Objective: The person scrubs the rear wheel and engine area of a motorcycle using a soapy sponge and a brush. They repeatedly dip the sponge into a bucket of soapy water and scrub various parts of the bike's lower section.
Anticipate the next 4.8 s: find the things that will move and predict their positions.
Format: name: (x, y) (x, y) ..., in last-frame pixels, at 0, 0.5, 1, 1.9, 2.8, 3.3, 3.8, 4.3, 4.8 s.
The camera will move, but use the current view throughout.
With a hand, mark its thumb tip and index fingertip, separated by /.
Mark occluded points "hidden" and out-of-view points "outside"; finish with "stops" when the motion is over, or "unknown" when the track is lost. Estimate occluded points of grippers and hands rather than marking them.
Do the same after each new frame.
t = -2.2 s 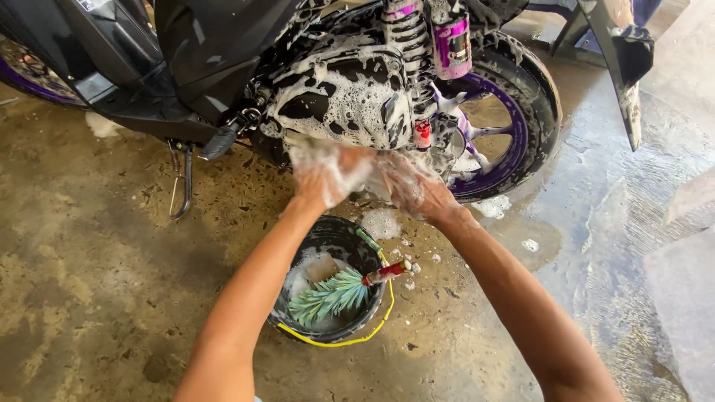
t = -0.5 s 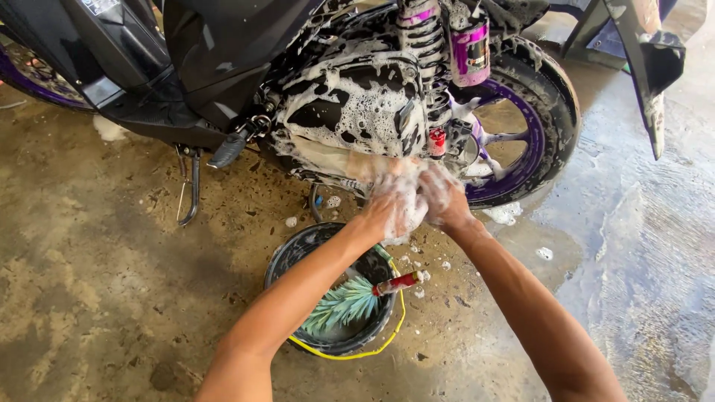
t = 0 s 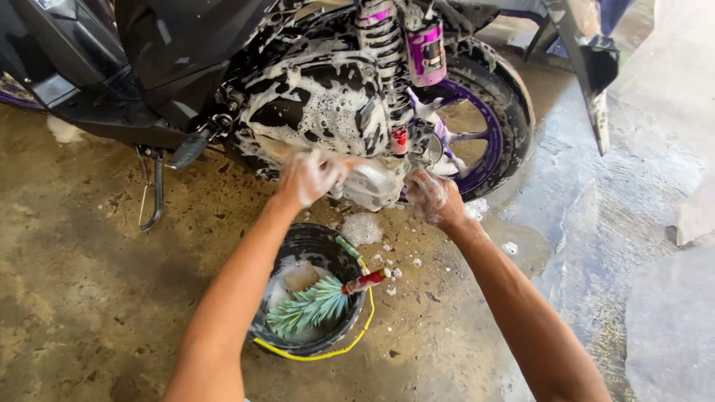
soapy orange sponge: (326, 166) (385, 171) (375, 174) (380, 181) (309, 173) (321, 173) (298, 164) (270, 158) (372, 175)
left hand: (340, 159)/(330, 173) (414, 192)/(408, 181) (400, 192)/(393, 185) (391, 220)/(404, 203) (339, 167)/(337, 175) (334, 177)/(341, 176) (339, 171)/(333, 175) (300, 153)/(307, 158) (400, 189)/(399, 191)
right hand: (417, 197)/(417, 195) (425, 193)/(425, 183) (421, 191)/(418, 178) (408, 203)/(406, 192) (383, 196)/(377, 172) (393, 169)/(405, 133) (390, 171)/(398, 134) (401, 171)/(400, 133) (438, 168)/(440, 142)

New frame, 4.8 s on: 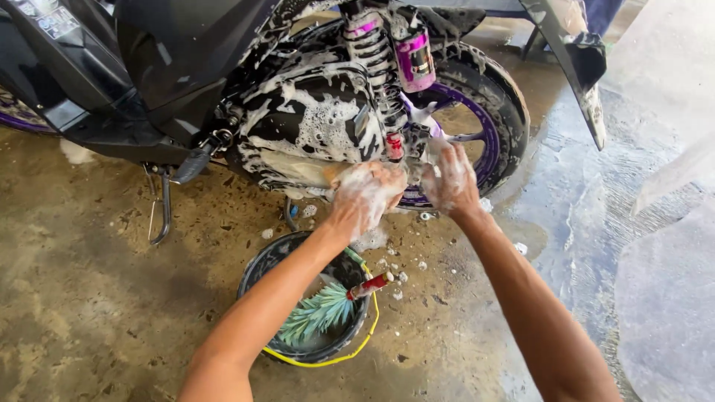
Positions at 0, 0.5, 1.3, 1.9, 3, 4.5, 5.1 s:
soapy orange sponge: (363, 175) (408, 170) (435, 136) (407, 171) (425, 133) (419, 171) (419, 150)
left hand: (391, 189)/(390, 190) (409, 189)/(411, 174) (388, 200)/(388, 189) (393, 199)/(380, 163) (395, 200)/(381, 163) (392, 193)/(379, 171) (393, 201)/(379, 169)
right hand: (429, 166)/(430, 141) (421, 185)/(424, 164) (426, 148)/(435, 126) (404, 179)/(409, 176) (432, 110)/(418, 110) (403, 183)/(414, 170) (404, 176)/(406, 178)

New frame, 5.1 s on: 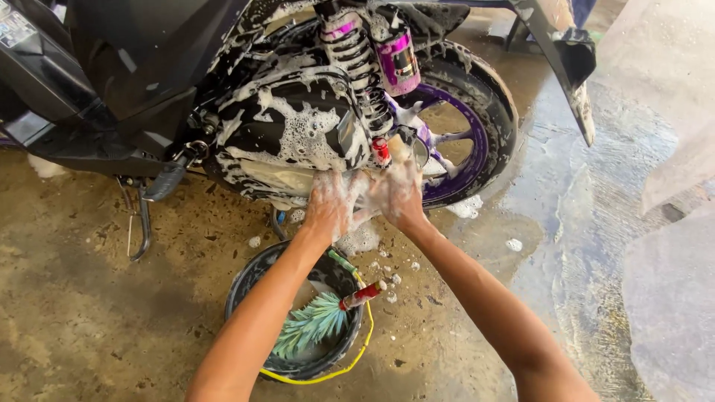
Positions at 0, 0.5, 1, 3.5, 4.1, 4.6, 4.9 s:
soapy orange sponge: (399, 156) (415, 165) (408, 171) (385, 194) (344, 185) (297, 187) (290, 188)
left hand: (373, 212)/(358, 179) (373, 213)/(361, 180) (375, 210)/(361, 178) (331, 220)/(318, 174) (325, 208)/(319, 186) (284, 180)/(274, 182) (323, 195)/(326, 192)
right hand: (385, 184)/(387, 186) (400, 181)/(397, 169) (405, 179)/(402, 184) (368, 215)/(360, 200) (341, 212)/(336, 193) (346, 218)/(330, 201) (341, 209)/(340, 189)

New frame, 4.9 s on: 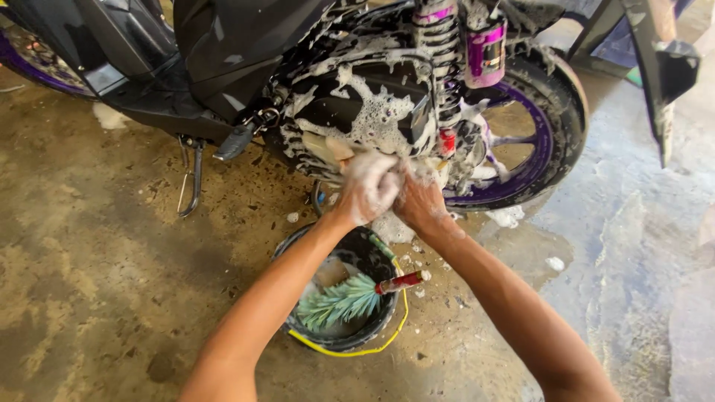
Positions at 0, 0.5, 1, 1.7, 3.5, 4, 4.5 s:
soapy orange sponge: (352, 160) (306, 144) (287, 164) (321, 130) (344, 61) (363, 70) (383, 80)
left hand: (384, 171)/(386, 169) (345, 156)/(342, 149) (302, 165)/(288, 147) (341, 116)/(320, 114) (341, 63)/(361, 51) (337, 79)/(369, 77) (372, 90)/(370, 85)
right hand: (394, 188)/(395, 169) (428, 160)/(429, 132) (387, 142)/(397, 104) (344, 158)/(349, 147) (421, 146)/(434, 96) (418, 155)/(437, 106) (420, 161)/(443, 111)

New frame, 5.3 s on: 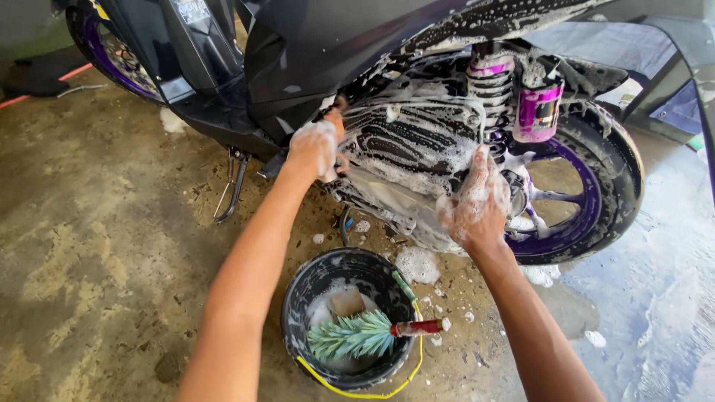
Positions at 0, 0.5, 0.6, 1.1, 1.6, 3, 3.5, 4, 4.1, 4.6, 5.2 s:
soapy orange sponge: (328, 132) (275, 141) (304, 153) (301, 152) (296, 138) (301, 147) (318, 150) (342, 126) (366, 131) (390, 109) (355, 120)
left hand: (339, 153)/(334, 144) (258, 139)/(266, 142) (309, 154)/(312, 163) (312, 155)/(305, 155) (315, 171)/(309, 144) (312, 169)/(306, 164) (342, 167)/(339, 169) (361, 133)/(356, 122) (372, 130)/(367, 117) (383, 120)/(388, 122) (379, 136)/(373, 115)
right hand: (445, 201)/(484, 151) (442, 200)/(481, 151) (442, 202)/(482, 153) (401, 188)/(408, 136) (376, 171)/(373, 126) (383, 170)/(387, 128) (383, 166)/(381, 126) (385, 168)/(380, 128) (385, 169)/(381, 129) (384, 169)/(388, 134) (410, 146)/(424, 112)

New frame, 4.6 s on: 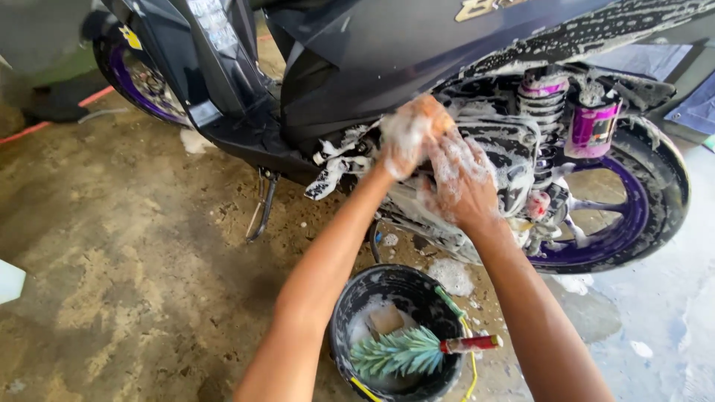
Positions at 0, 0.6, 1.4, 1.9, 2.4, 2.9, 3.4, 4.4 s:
soapy orange sponge: (422, 119) (384, 131) (427, 109) (394, 121) (407, 116) (472, 99) (454, 96) (387, 118)
left hand: (415, 131)/(420, 133) (410, 147)/(402, 125) (455, 100)/(447, 118) (413, 136)/(407, 119) (419, 119)/(417, 109) (489, 123)/(491, 103) (464, 121)/(462, 123) (391, 124)/(392, 114)
right hand: (422, 182)/(429, 148) (452, 160)/(469, 127) (481, 153)/(503, 121) (488, 154)/(504, 126) (486, 153)/(500, 126) (488, 152)/(499, 128) (486, 154)/(501, 128) (481, 155)/(497, 128)

